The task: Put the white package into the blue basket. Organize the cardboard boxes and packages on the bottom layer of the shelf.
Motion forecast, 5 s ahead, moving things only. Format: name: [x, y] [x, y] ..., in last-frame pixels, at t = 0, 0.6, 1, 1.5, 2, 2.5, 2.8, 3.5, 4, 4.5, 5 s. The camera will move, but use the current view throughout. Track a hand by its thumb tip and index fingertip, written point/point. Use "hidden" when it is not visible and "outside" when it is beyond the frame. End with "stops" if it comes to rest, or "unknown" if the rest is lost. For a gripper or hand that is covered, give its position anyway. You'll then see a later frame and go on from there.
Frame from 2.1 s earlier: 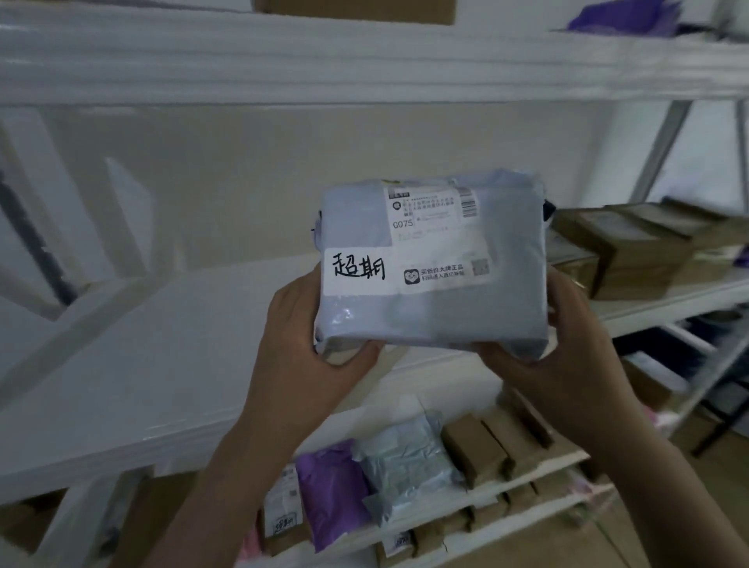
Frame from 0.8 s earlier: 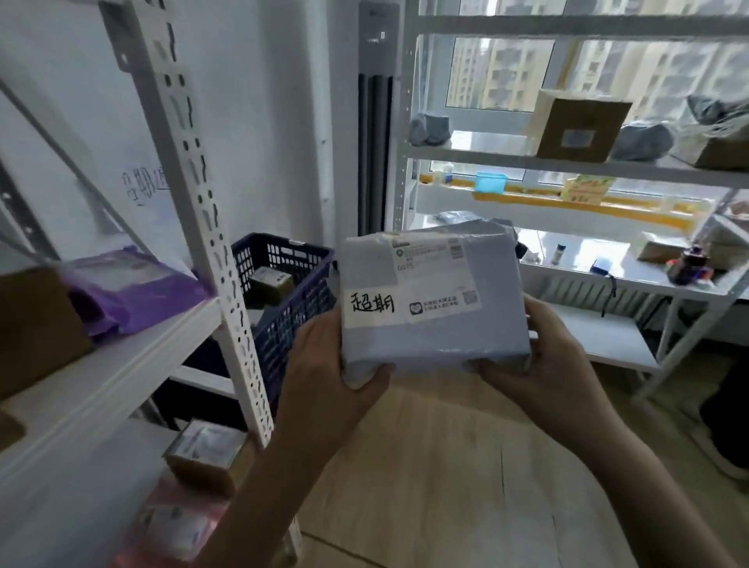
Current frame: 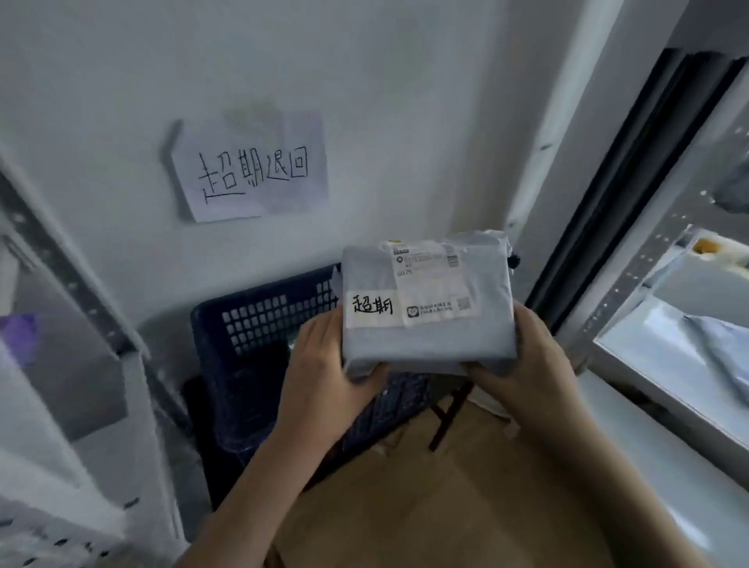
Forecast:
white plastic mailer package: [427, 302] [308, 299] [309, 321] [314, 328] [322, 328] [329, 341] stops
left hand: [391, 361]/[362, 312] [297, 350]/[268, 317] [294, 361]/[277, 340] [298, 362]/[286, 349] [309, 362]/[296, 349] [300, 356]/[270, 336] [318, 359]/[283, 341] [297, 511]/[243, 491] outside outside outside
right hand: [460, 362]/[490, 300] [344, 321]/[351, 292] [339, 338]/[343, 312] [343, 343]/[345, 322] [353, 345]/[353, 324] [367, 336]/[368, 312] [380, 330]/[378, 303] [319, 458]/[302, 411] outside outside outside

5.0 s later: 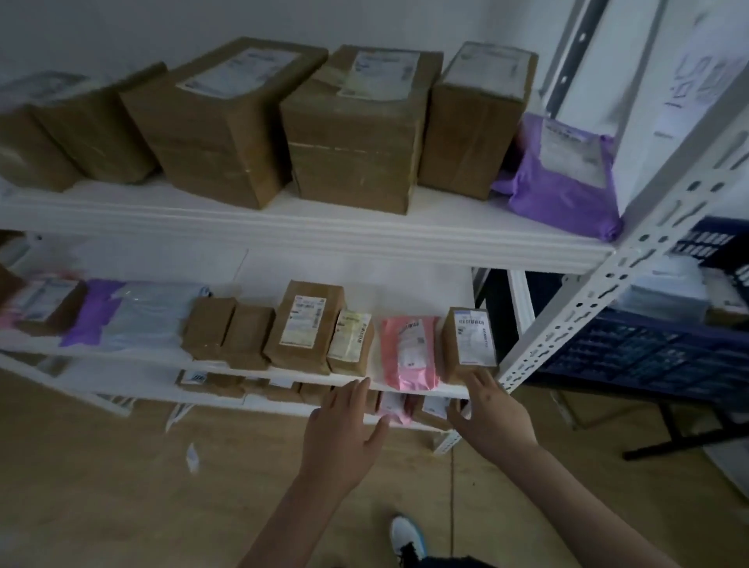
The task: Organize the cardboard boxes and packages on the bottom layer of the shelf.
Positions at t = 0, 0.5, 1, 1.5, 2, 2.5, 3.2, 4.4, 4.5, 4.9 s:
cardboard box with blue-white label: [469, 344] [469, 344] [469, 344] [464, 340] [449, 358] [449, 352] [462, 341] [470, 357] stops
left hand: [387, 412]/[367, 373] [377, 443]/[373, 404] [412, 403]/[406, 378] [452, 380]/[444, 369] [439, 410]/[429, 398] [438, 391]/[431, 359] [457, 394]/[435, 333] [466, 397]/[450, 374] [468, 395]/[451, 374] [433, 394]/[422, 372]
right hand: [445, 404]/[453, 375] [455, 445]/[478, 419] [473, 399]/[499, 369] [463, 383]/[490, 363] [461, 402]/[475, 379] [459, 392]/[469, 360] [470, 397]/[501, 342] [482, 400]/[493, 378] [489, 409]/[498, 385] [471, 425]/[476, 401]

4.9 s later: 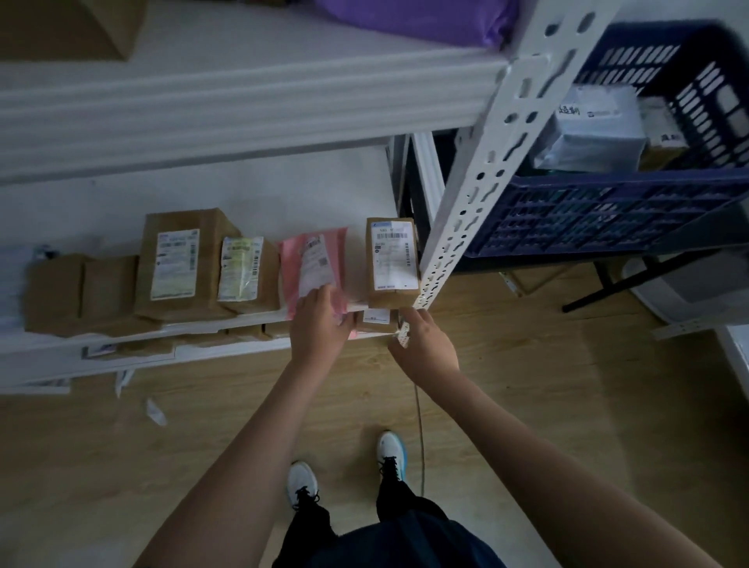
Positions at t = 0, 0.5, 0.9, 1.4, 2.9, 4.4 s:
pink plastic mailer package: [314, 268] [314, 268] [302, 272] [305, 294] [301, 291] [330, 276]
left hand: [351, 316]/[335, 293] [292, 342]/[277, 314] [309, 318]/[296, 312] [312, 345]/[293, 325] [309, 352]/[289, 324] [243, 337]/[233, 311]
right hand: [394, 341]/[398, 314] [322, 334]/[337, 301] [320, 321]/[345, 280] [319, 350]/[344, 293] [313, 354]/[328, 311] [262, 353]/[275, 316]

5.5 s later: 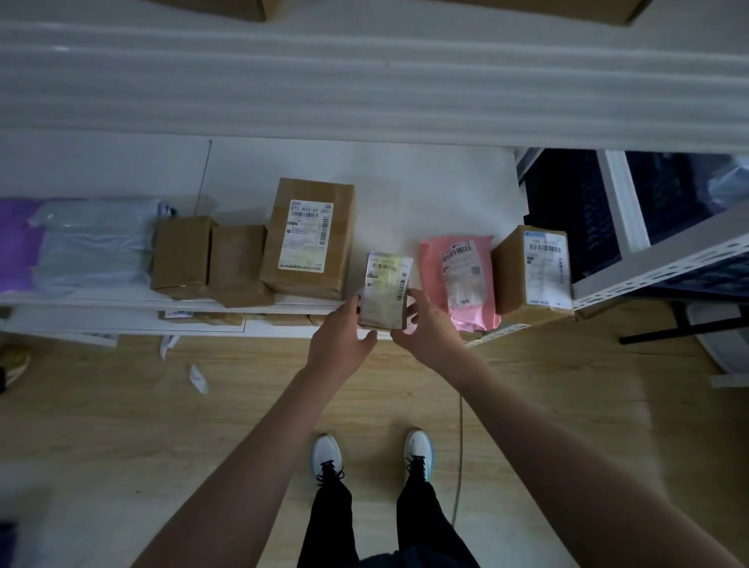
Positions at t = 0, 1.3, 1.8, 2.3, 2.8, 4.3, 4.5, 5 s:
small box with yellowish label: [385, 290] [403, 262] stops
larger labeled cardboard box: [309, 238] [309, 238] [309, 238] [309, 238] [309, 238] [315, 254] [301, 236] [306, 228]
left hand: [376, 333]/[365, 301] [400, 308]/[387, 263] [405, 302]/[391, 265] [323, 404]/[311, 367] [248, 332]/[242, 290] [299, 325]/[279, 278] [278, 312]/[244, 247] [271, 303]/[237, 223]
right hand: [392, 335]/[406, 295] [409, 302]/[420, 260] [423, 306]/[427, 265] [441, 361]/[457, 323] [356, 352]/[381, 313] [324, 327]/[365, 256] [316, 321]/[361, 228] [319, 315]/[361, 220]

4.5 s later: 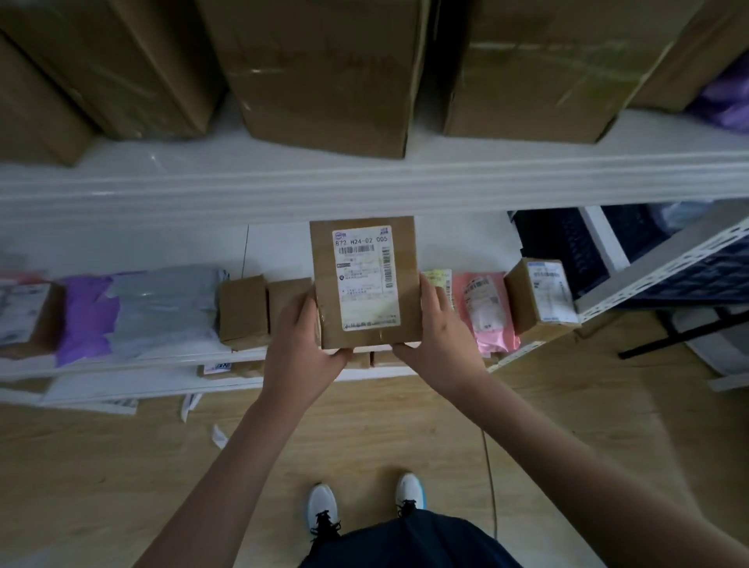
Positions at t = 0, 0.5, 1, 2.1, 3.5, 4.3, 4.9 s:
larger labeled cardboard box: [365, 281] [371, 274] [370, 280] [382, 300] [383, 291] stops
small taped cardboard box with white label: [289, 303] [289, 303] [289, 303] [289, 303] [299, 325] [325, 315] [317, 304]
left hand: [356, 342]/[326, 293] [354, 335]/[327, 275] [357, 338]/[328, 282] [377, 347]/[358, 318] [282, 368]/[273, 348] [317, 356]/[308, 336] [307, 361]/[304, 326]
right hand: [389, 345]/[419, 270] [393, 339]/[422, 264] [392, 343]/[419, 272] [404, 366]/[418, 325] [307, 381]/[327, 356] [323, 363]/[343, 344] [322, 355]/[325, 347]

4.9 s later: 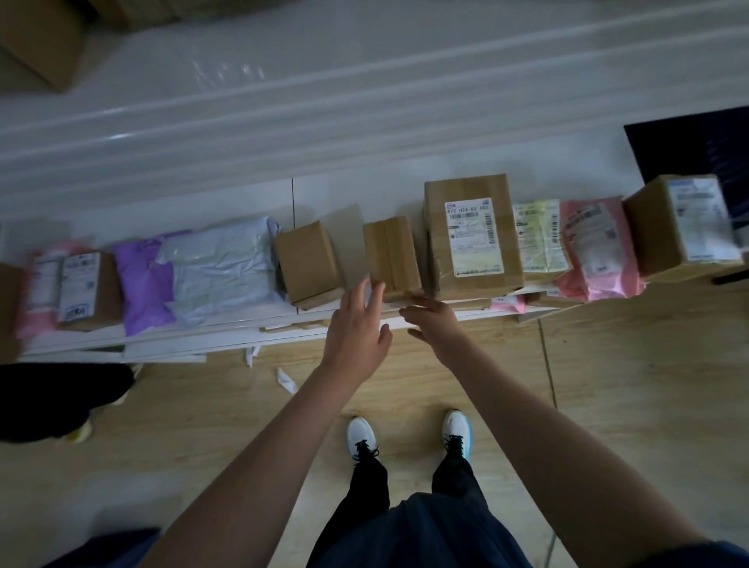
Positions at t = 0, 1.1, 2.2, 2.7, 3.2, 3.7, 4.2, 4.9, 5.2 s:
small taped cardboard box with white label: [392, 258] [373, 279] [368, 254] [384, 277] [400, 266] [398, 258] stops
small plain cardboard box: [308, 263] [308, 263] [308, 263] [308, 263] [308, 263] [308, 263] [309, 264] [316, 299] [319, 300]
left hand: [387, 324]/[379, 284] [368, 323]/[351, 295] [363, 308]/[335, 264] [384, 320]/[369, 294] [394, 303]/[376, 283] [307, 349]/[300, 338] [294, 317]/[290, 297] [296, 348]/[283, 315] [292, 342]/[287, 308]
right hand: [401, 315]/[403, 305] [388, 320]/[398, 276] [385, 306]/[404, 238] [395, 327]/[408, 282] [436, 344]/[445, 309] [365, 359]/[374, 327] [318, 310]/[347, 271] [323, 342]/[351, 320] [323, 360]/[333, 335]

